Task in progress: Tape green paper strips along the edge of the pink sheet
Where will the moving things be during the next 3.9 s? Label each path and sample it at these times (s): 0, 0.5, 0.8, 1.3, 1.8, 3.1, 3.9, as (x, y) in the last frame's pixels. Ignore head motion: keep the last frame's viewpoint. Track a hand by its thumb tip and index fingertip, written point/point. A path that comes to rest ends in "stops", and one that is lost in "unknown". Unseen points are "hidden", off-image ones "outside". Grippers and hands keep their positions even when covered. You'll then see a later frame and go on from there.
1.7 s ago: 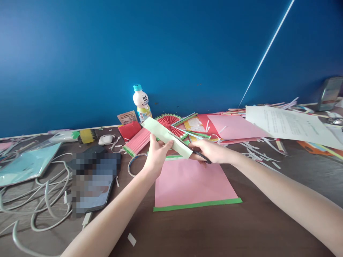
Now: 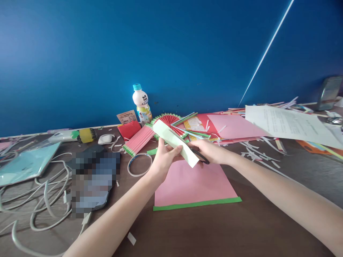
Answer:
light green paper strip: (176, 142) (179, 143) (177, 144) (171, 141) (164, 145) (175, 148) (173, 148)
black-handled scissors: (198, 153) (196, 149) (198, 154) (194, 150) (201, 146) (198, 150) (198, 150)
left hand: (184, 145)/(173, 139) (182, 144)/(175, 138) (168, 134)/(170, 135) (166, 134)/(167, 134) (167, 134)/(167, 136) (176, 140)/(180, 134) (178, 140)/(181, 134)
right hand: (193, 156)/(186, 158) (196, 158)/(183, 155) (195, 158)/(187, 158) (190, 159)/(194, 159) (195, 155)/(200, 155) (193, 160)/(199, 160) (193, 159)/(200, 159)

